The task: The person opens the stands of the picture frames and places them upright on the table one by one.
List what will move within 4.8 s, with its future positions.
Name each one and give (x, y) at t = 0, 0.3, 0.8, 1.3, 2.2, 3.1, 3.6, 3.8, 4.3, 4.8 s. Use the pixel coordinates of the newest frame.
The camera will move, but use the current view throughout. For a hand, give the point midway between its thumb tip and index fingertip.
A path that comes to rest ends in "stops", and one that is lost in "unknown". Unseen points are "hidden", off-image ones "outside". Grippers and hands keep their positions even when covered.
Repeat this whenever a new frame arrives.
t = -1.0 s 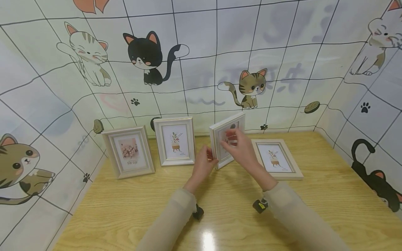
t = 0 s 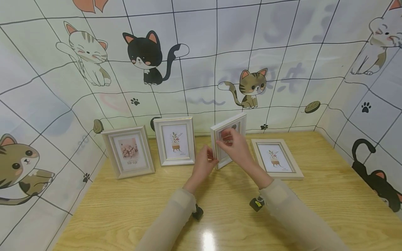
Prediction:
left hand: (218, 158) (218, 158) (219, 158) (219, 158) (218, 156) (221, 153) (225, 151) (226, 150) stops
right hand: (222, 138) (221, 139) (221, 140) (221, 140) (228, 140) (230, 142) stops

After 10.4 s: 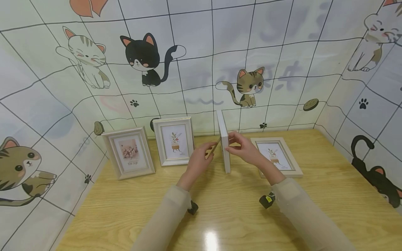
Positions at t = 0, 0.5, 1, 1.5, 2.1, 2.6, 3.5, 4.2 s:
left hand: (218, 148) (218, 150) (220, 151) (226, 153) (227, 156) stops

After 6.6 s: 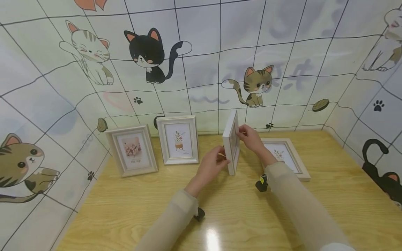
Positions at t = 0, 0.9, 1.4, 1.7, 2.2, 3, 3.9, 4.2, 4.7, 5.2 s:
white picture frame with pink flower photo: (232, 142) (231, 135) (229, 131) (226, 130) (225, 132) (223, 135) stops
left hand: (231, 157) (222, 147) (217, 144) (215, 144) stops
right hand: (240, 132) (247, 128) (247, 128) (246, 128) (245, 130) (244, 134) (244, 136) stops

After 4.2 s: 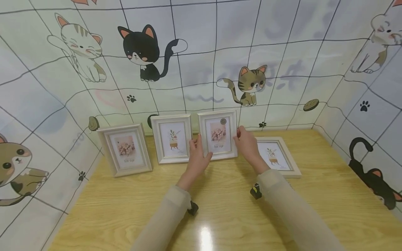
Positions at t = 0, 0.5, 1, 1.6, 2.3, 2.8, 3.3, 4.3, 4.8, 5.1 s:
left hand: (208, 143) (208, 143) (208, 143) (208, 143) (208, 143) (209, 143) (212, 147) (215, 152) stops
right hand: (238, 136) (238, 136) (238, 137) (239, 136) (240, 134) (243, 135) (248, 135) (256, 138) (259, 141) (260, 143)

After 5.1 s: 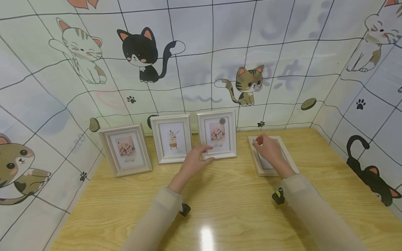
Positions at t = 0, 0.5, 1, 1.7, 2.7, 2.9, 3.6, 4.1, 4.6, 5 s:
left hand: (216, 153) (220, 154) (229, 155) (242, 158) (256, 162) (258, 163) (262, 166) (258, 163) (253, 163) (251, 163)
right hand: (258, 142) (260, 144) (266, 144) (284, 143) (290, 152) (290, 154) (291, 157) (290, 156) (288, 159) (287, 156)

